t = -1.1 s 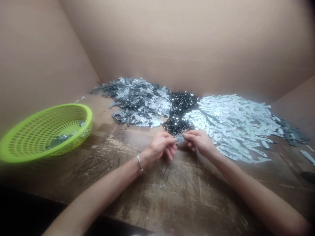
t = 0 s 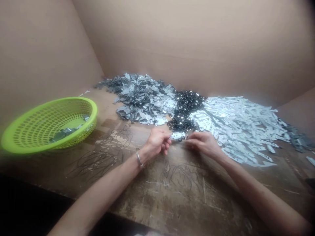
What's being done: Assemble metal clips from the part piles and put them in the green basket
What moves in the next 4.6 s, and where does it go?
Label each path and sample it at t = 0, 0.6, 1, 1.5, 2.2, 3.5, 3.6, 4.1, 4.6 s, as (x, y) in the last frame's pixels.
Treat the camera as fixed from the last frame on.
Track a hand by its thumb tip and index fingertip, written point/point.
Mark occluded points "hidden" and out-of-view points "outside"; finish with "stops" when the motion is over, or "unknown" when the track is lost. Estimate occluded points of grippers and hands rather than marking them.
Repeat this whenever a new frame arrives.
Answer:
grey metal clip plate: (178, 136) (175, 144) (175, 142) (176, 142) (181, 141) stops
left hand: (173, 135)/(170, 138) (177, 140)/(175, 144) stops
right hand: (188, 140)/(188, 142) (179, 142)/(177, 142) (179, 145)/(176, 145) (179, 146)/(177, 145) (196, 133)/(194, 134) (192, 139)/(191, 139) (190, 140)/(188, 140) (187, 144)/(186, 143) (186, 144)/(184, 143)

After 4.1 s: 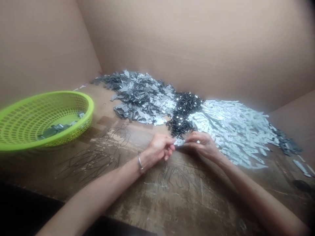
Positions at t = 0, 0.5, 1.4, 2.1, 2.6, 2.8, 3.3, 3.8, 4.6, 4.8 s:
shiny metal lever strip: hidden hidden hidden (197, 137) (195, 135) (195, 135) (194, 135) (197, 132) (191, 140) (186, 142)
right hand: (187, 145)/(185, 143) (186, 145)/(184, 144) (187, 139)/(183, 139) (198, 135)/(195, 134) (197, 138)/(198, 139) (198, 138)/(198, 137) (198, 138)/(197, 137) (202, 136)/(199, 134) (199, 143)/(197, 139) (195, 144)/(193, 137)

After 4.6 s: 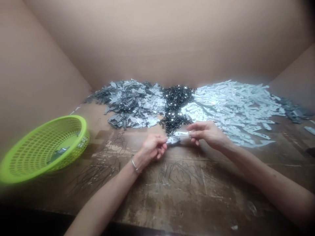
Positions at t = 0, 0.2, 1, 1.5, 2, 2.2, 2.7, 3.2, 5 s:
shiny metal lever strip: (182, 134) (178, 138) (176, 139) (174, 140) (174, 138) (173, 138) (173, 138) (173, 143) hidden
left hand: (167, 140)/(167, 142) (168, 139)/(166, 143) (168, 140)/(166, 143) (168, 140)/(166, 141) (167, 139)/(165, 140) (167, 138)/(165, 140) (171, 141)/(170, 139) (173, 145)/(172, 146) (124, 113)/(126, 113)
right hand: (190, 135)/(187, 131) (186, 138)/(183, 131) (183, 139)/(180, 133) (181, 139)/(179, 133) (180, 136)/(180, 133) (179, 136)/(179, 134) (177, 136)/(181, 141) (179, 142)/(183, 149) (182, 142)/(177, 140)

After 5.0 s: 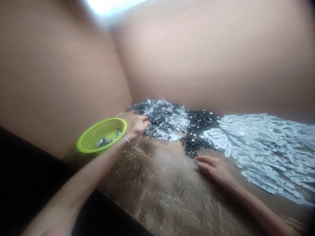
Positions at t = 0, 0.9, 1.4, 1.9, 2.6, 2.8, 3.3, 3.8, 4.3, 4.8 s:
grey metal clip plate: hidden hidden (204, 149) (205, 151) (202, 155) (202, 155) (195, 157) (190, 152) stops
left hand: (155, 124)/(156, 124) (202, 150)/(200, 152) (205, 154)/(206, 153) (201, 155)/(204, 157) (195, 161)/(198, 159) (197, 154)/(194, 155) (191, 154)/(187, 154) (187, 151)/(183, 152) stops

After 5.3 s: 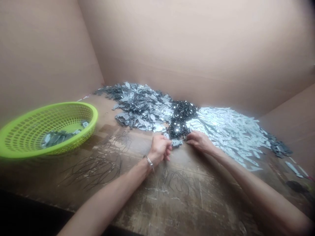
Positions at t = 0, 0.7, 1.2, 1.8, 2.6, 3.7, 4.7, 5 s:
right hand: (188, 141)/(187, 140) (189, 138)/(190, 141) (178, 147)/(178, 149) (176, 150)/(174, 150) (188, 143)/(187, 143) (191, 144)/(190, 145) (193, 151)/(192, 150) (187, 146)/(187, 145)

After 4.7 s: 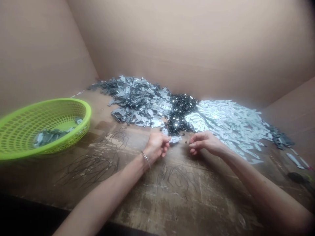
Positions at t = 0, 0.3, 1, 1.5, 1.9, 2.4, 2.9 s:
right hand: (192, 146)/(191, 146) (187, 141)/(186, 141) (183, 144)/(183, 144) (183, 146)/(183, 144) (226, 135)/(224, 136) (241, 147)/(243, 143) (211, 137)/(212, 137)

